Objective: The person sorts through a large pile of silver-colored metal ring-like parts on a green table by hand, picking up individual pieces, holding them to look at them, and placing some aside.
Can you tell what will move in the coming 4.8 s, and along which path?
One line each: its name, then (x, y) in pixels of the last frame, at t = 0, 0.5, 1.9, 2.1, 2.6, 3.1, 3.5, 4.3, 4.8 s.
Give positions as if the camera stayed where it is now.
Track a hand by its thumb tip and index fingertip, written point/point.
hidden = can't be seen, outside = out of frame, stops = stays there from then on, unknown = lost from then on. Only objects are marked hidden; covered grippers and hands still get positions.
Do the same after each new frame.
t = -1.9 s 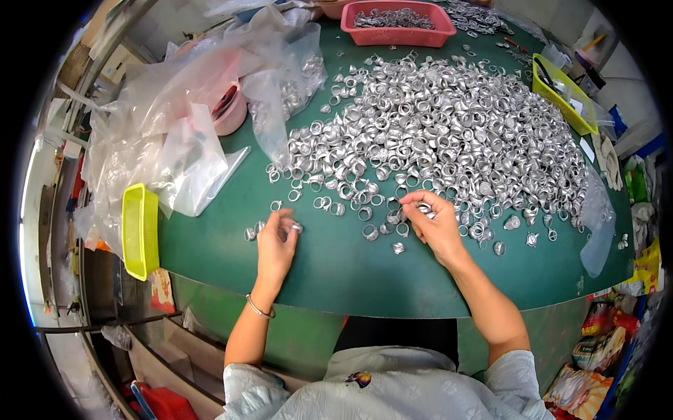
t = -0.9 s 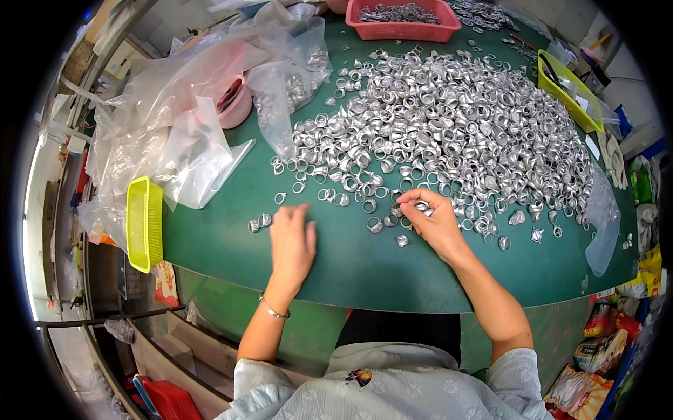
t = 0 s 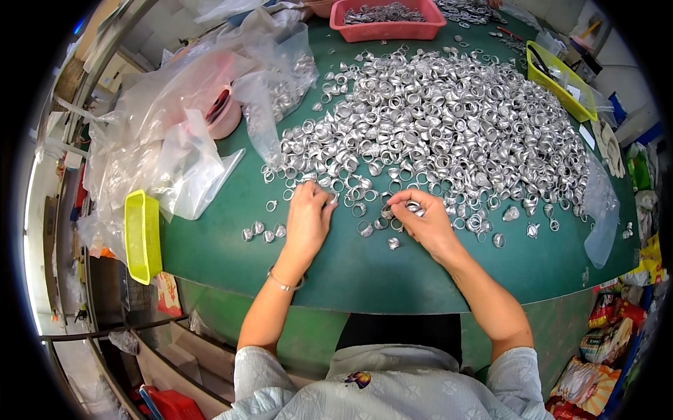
handful of silver rings: (414, 208) (410, 211) (428, 196) (435, 193) (441, 187) (440, 190) (437, 191) (434, 192) (433, 194)
small cluster of silver rings: hidden hidden (265, 230) (265, 230) (265, 230) (267, 221) (260, 229) (226, 229) (226, 229)
left hand: (331, 210)/(329, 202) (296, 220)/(290, 209) (374, 222)/(373, 212) (365, 222)/(362, 216) (318, 234)/(313, 225) (281, 226)/(268, 212) (267, 225)/(253, 211) (330, 164)/(314, 140) (367, 243)/(377, 215)
right hand: (392, 210)/(388, 208) (391, 213)/(387, 211) (406, 193)/(403, 190) (414, 188)/(410, 186) (420, 181)/(415, 180) (419, 186)/(415, 183) (416, 188)/(413, 185) (413, 190)/(409, 188) (411, 190)/(408, 188)

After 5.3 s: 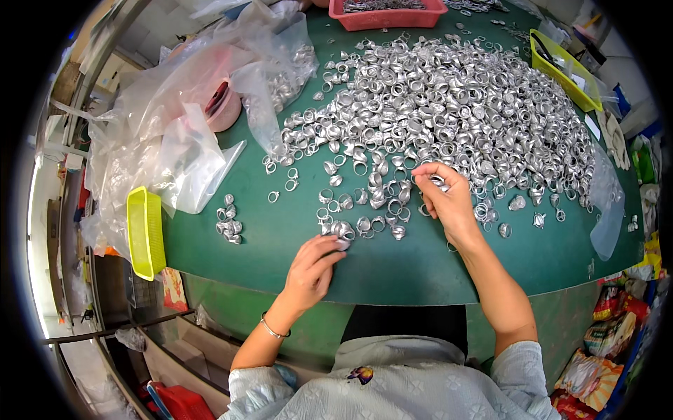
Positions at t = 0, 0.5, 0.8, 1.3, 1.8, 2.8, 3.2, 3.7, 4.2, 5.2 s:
handful of silver rings: (438, 183) (438, 183) (436, 182) (439, 181) (438, 182) (435, 186) (398, 225) (398, 221) (422, 208) (420, 207)
silver ring: hidden hidden hidden hidden hidden (303, 228) (363, 246) (384, 214) hidden hidden
left hand: (329, 261)/(341, 253) (345, 211)/(344, 199) (361, 206)/(356, 200) (395, 100)/(392, 93) (347, 170)/(349, 153) (298, 235)/(296, 227) (358, 258)/(356, 247) (376, 240)/(374, 220) (330, 242)/(324, 228) (334, 256)/(325, 233)

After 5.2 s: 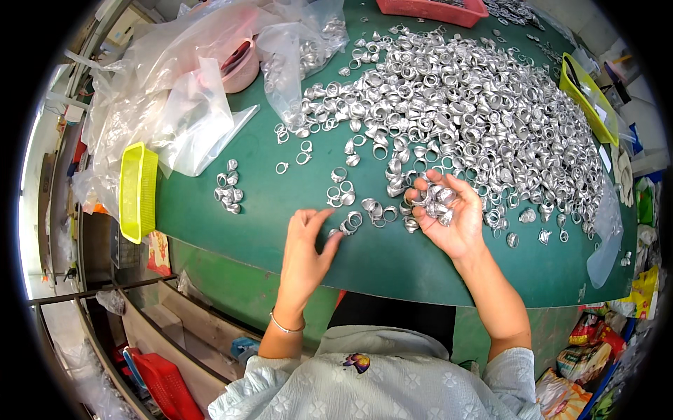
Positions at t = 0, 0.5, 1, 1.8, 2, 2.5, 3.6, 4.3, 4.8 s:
handful of silver rings: (436, 203) (441, 200) (437, 200) (409, 230) (415, 224) (420, 217) (422, 218) (431, 211) (445, 198)
silver ring: (346, 227) (345, 229) (351, 234) (377, 244) (399, 214) (407, 204) hidden hidden hidden
left hand: (338, 239)/(332, 214) (353, 238)/(342, 211) (342, 232)/(350, 223) (363, 227)/(376, 225) (355, 225)/(357, 213) (347, 194)/(341, 170) (334, 179)/(332, 163) (338, 167)/(342, 162) (336, 187)/(339, 180)
right hand: (450, 175)/(431, 174) (454, 174)/(434, 171) (446, 175)/(427, 174) (389, 243)/(383, 238) (412, 207)/(403, 213) (419, 196)/(407, 202) (416, 195)/(403, 199) (425, 187)/(413, 190) (447, 171)/(435, 172)

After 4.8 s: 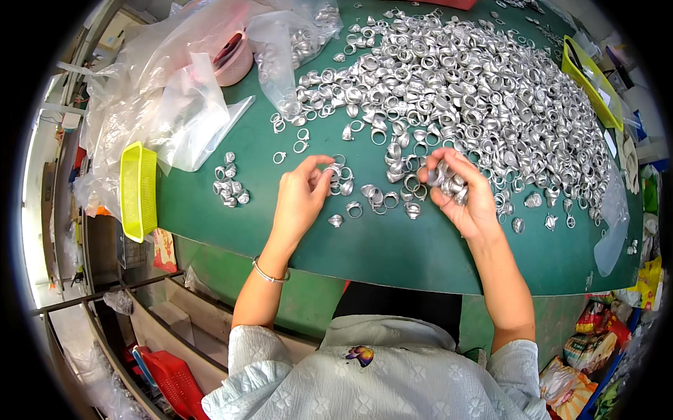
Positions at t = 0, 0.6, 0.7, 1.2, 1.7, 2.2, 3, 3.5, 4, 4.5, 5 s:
handful of silver rings: (448, 183) (463, 172) (460, 173) (444, 188) (427, 195) (432, 188) (431, 199) (432, 202) (430, 204) (427, 192) (440, 184)
silver ring: (335, 220) (356, 207) (359, 205) (377, 194) (392, 194) (396, 184) (379, 212) (382, 216) (383, 214) (367, 213) (365, 211)
left hand: (335, 175)/(338, 168) (362, 199)/(366, 183) (362, 196)/(365, 182) (359, 189)/(368, 183) (372, 193)/(379, 184) (375, 190)/(381, 180) (380, 205)/(387, 189) (387, 206)/(395, 193) (386, 204)/(395, 190) (370, 213)/(371, 196) (342, 181)/(340, 172)
right hand: (449, 154)/(436, 156) (471, 145)/(460, 145) (469, 145)/(457, 145) (439, 161)/(427, 162) (398, 203)/(395, 190) (405, 192)/(401, 179) (399, 210)/(398, 189) (399, 218)/(402, 196) (397, 218)/(401, 198) (400, 196)/(399, 186) (450, 149)/(421, 150)

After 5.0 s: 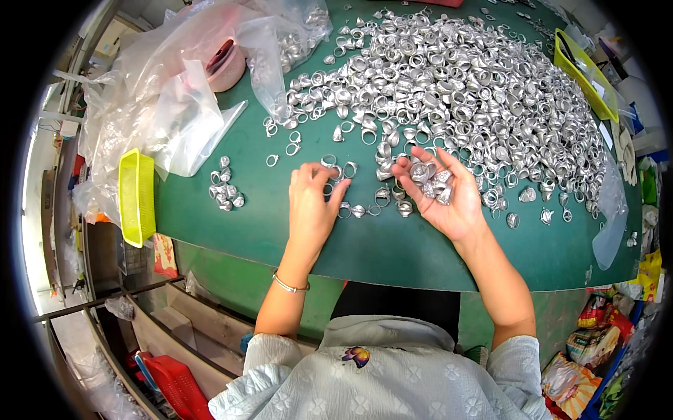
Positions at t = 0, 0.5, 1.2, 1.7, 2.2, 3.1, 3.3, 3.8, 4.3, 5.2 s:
handful of silver rings: (432, 182) (434, 178) (428, 178) (429, 178) (406, 204) (416, 188) (418, 188) (419, 188) (419, 187) (423, 183)
silver ring: (329, 161) (326, 163) (365, 211) (358, 212) (382, 199) hidden hidden hidden hidden hidden
silver ring: (344, 211) (344, 211) (344, 211) (344, 211) (344, 211) (344, 211) (344, 211) (345, 223) (333, 222) (248, 206)
left hand: (336, 182)/(333, 173) (321, 170)/(322, 158) (360, 218)/(362, 215) (361, 226)/(354, 202) (378, 215)/(376, 186) (341, 223)/(333, 206) (342, 221)/(334, 208) (340, 222)/(333, 209) (336, 228)/(336, 210) (337, 197)/(332, 184)
right hand: (442, 147)/(412, 149) (450, 149)/(422, 142) (450, 149)/(415, 144) (447, 150)/(415, 145) (416, 173)/(376, 169) (433, 160)/(401, 156) (436, 159)/(405, 155) (437, 160)/(406, 155) (438, 159)/(409, 154) (442, 160)/(418, 152)

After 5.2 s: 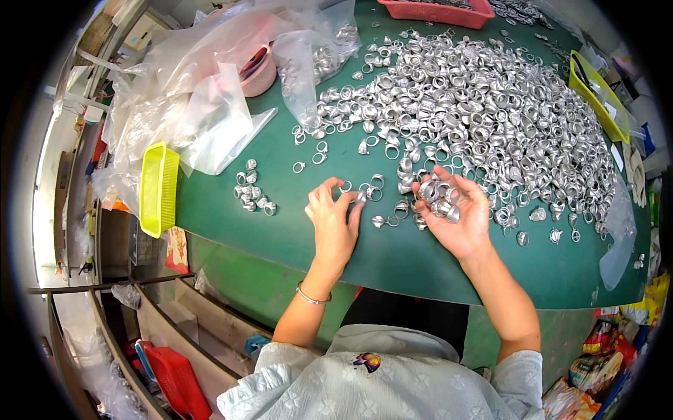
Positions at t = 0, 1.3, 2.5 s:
handful of silver rings: (440, 198) (420, 217) (338, 209)
silver ring: (360, 197) (401, 220) hidden
left hand: (358, 207)/(354, 194) (402, 232)/(400, 221) (325, 184)/(338, 176)
right hand: (458, 177)/(436, 168) (428, 194)/(403, 189) (403, 204)/(401, 192)

